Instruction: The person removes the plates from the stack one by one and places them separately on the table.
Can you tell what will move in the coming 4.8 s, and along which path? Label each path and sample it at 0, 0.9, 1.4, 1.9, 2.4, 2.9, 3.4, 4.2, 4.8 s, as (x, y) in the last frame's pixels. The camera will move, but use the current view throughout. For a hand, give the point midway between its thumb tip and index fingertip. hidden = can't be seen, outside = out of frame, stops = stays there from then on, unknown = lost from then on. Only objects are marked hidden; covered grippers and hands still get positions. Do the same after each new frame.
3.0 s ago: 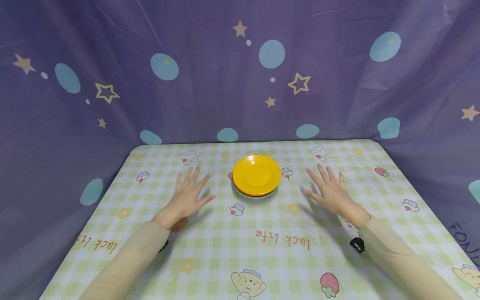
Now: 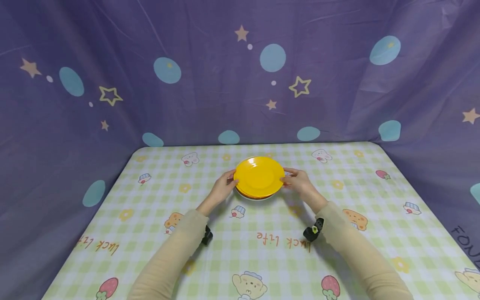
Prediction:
yellow plate: (260, 175) (274, 172) (286, 170) (301, 171) (310, 175) (315, 179) (316, 183) stops
right hand: (277, 174) (291, 170) (303, 168) (319, 169) (327, 173) (331, 177) (332, 180) (332, 181) (332, 177)

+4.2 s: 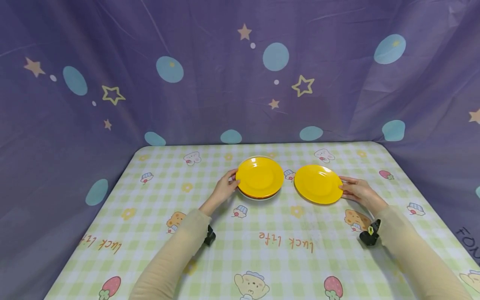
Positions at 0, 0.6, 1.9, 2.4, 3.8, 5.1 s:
right hand: (334, 181) (335, 177) (285, 172) (277, 171) stops

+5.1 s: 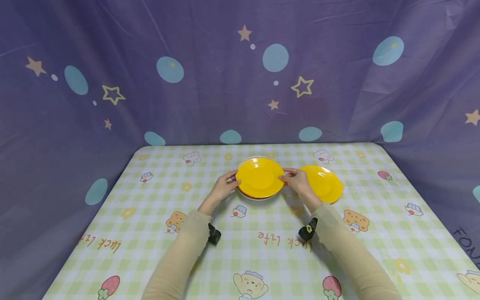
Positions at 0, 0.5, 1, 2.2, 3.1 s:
yellow plate: (260, 177) (262, 177) (265, 178) (291, 174) (320, 174)
right hand: (275, 173) (277, 173) (281, 172) (308, 169) (336, 169)

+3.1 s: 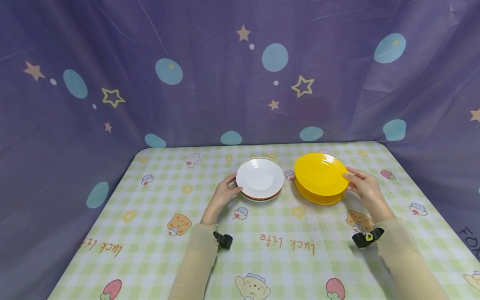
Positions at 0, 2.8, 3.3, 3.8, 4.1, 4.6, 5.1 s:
yellow plate: (322, 174) hidden hidden (376, 189) stops

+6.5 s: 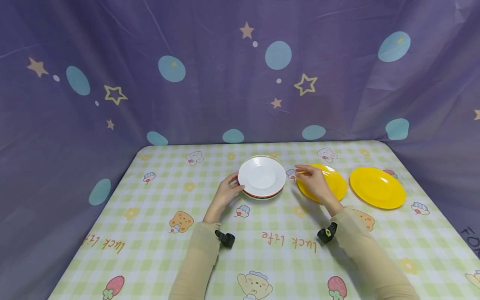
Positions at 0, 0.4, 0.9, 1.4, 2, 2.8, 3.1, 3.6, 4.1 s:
white plate: (262, 176) (262, 176) (262, 176) (262, 176) (263, 177) (268, 178) (271, 178) (277, 181) (288, 190)
right hand: (291, 170) (283, 171) (279, 172) (278, 174) (278, 175) (284, 175) (288, 174) (294, 174) (304, 180)

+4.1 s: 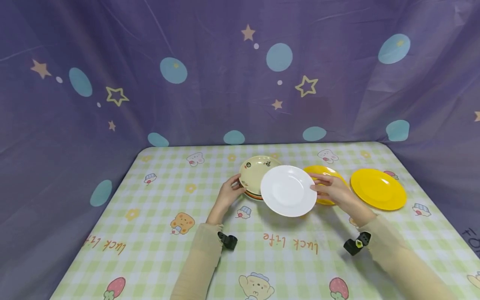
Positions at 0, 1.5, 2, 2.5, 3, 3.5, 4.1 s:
white plate: (289, 191) (329, 233) (335, 238) stops
right hand: (305, 181) (334, 211) (339, 215) (340, 217) (340, 217) (339, 216) (335, 206)

